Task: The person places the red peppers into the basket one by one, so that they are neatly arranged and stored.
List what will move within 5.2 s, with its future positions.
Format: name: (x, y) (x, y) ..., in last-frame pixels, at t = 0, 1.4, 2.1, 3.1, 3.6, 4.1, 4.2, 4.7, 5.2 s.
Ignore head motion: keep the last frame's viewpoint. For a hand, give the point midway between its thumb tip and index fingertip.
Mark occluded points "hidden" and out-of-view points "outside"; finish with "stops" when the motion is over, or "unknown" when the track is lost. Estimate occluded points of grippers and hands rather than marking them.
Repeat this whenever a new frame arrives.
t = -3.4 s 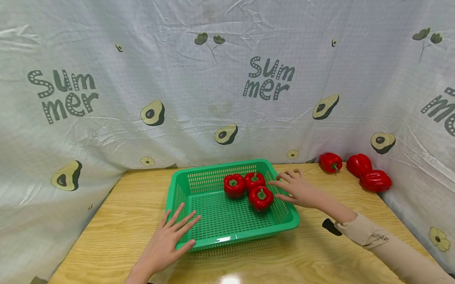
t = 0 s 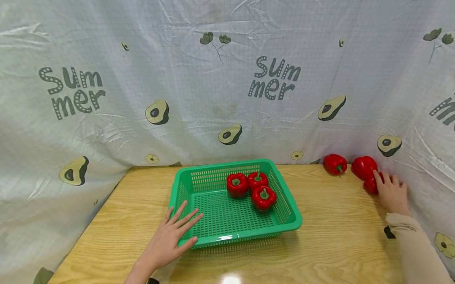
red bell pepper: (378, 185) (369, 187) (353, 186) (331, 179) (314, 176) (295, 177) (291, 178) (271, 180) (253, 185)
right hand: (373, 179) (359, 189) (340, 184) (318, 178) (302, 179) (285, 184) (280, 184) (260, 187) (243, 191)

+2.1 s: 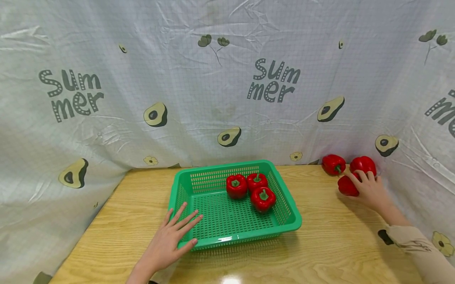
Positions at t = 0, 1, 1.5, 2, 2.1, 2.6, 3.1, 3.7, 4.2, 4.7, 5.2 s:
red bell pepper: (352, 186) (330, 180) (313, 177) (294, 179) (291, 179) (271, 182) (252, 187) (242, 192) (241, 195) (241, 197) (240, 201)
right hand: (339, 184) (317, 178) (301, 180) (284, 185) (279, 185) (260, 188) (243, 193) (233, 196) (233, 200) (232, 204) (232, 209)

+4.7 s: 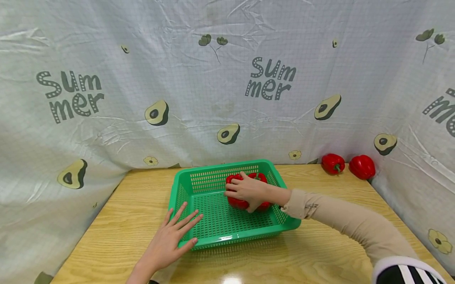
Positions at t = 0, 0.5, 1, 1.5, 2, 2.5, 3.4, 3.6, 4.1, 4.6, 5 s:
right hand: (231, 204) (231, 208) (233, 211) (232, 213) (233, 209) (241, 204) (279, 188) (287, 184) (311, 172) (323, 168) (330, 164)

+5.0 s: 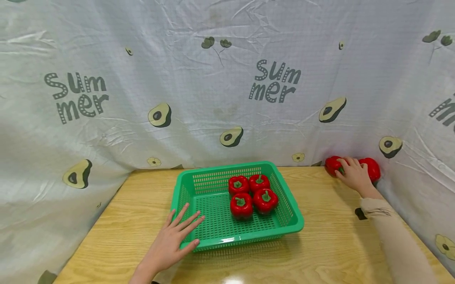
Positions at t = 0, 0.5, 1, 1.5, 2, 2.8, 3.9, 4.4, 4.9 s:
red bell pepper: (336, 166) (336, 166) (337, 166) (336, 166) (334, 167) (339, 172) (333, 175) (323, 177) (313, 179)
right hand: (334, 166) (335, 166) (330, 163) (330, 166) (327, 168) (331, 173) (327, 178) (318, 180) (308, 181)

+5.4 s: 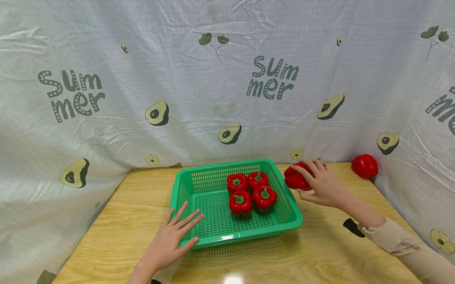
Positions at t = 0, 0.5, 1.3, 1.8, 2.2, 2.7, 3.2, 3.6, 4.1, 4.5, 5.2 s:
red bell pepper: (299, 177) (284, 177) (255, 172) (235, 177) (228, 179) (220, 179) (218, 179) (218, 183) (217, 188) stops
right hand: (292, 177) (273, 178) (242, 174) (223, 177) (215, 180) (208, 179) (206, 180) (205, 187) (206, 195) (208, 194) (211, 191)

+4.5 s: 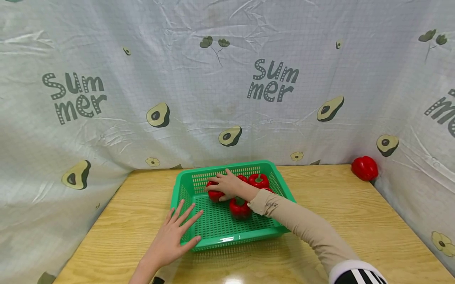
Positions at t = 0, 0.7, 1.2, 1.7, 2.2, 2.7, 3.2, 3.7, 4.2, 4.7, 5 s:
right hand: (209, 195) (211, 192) (220, 186) (243, 184) (277, 167) (323, 161) (353, 166) (359, 170) (360, 172) (356, 170) (356, 168)

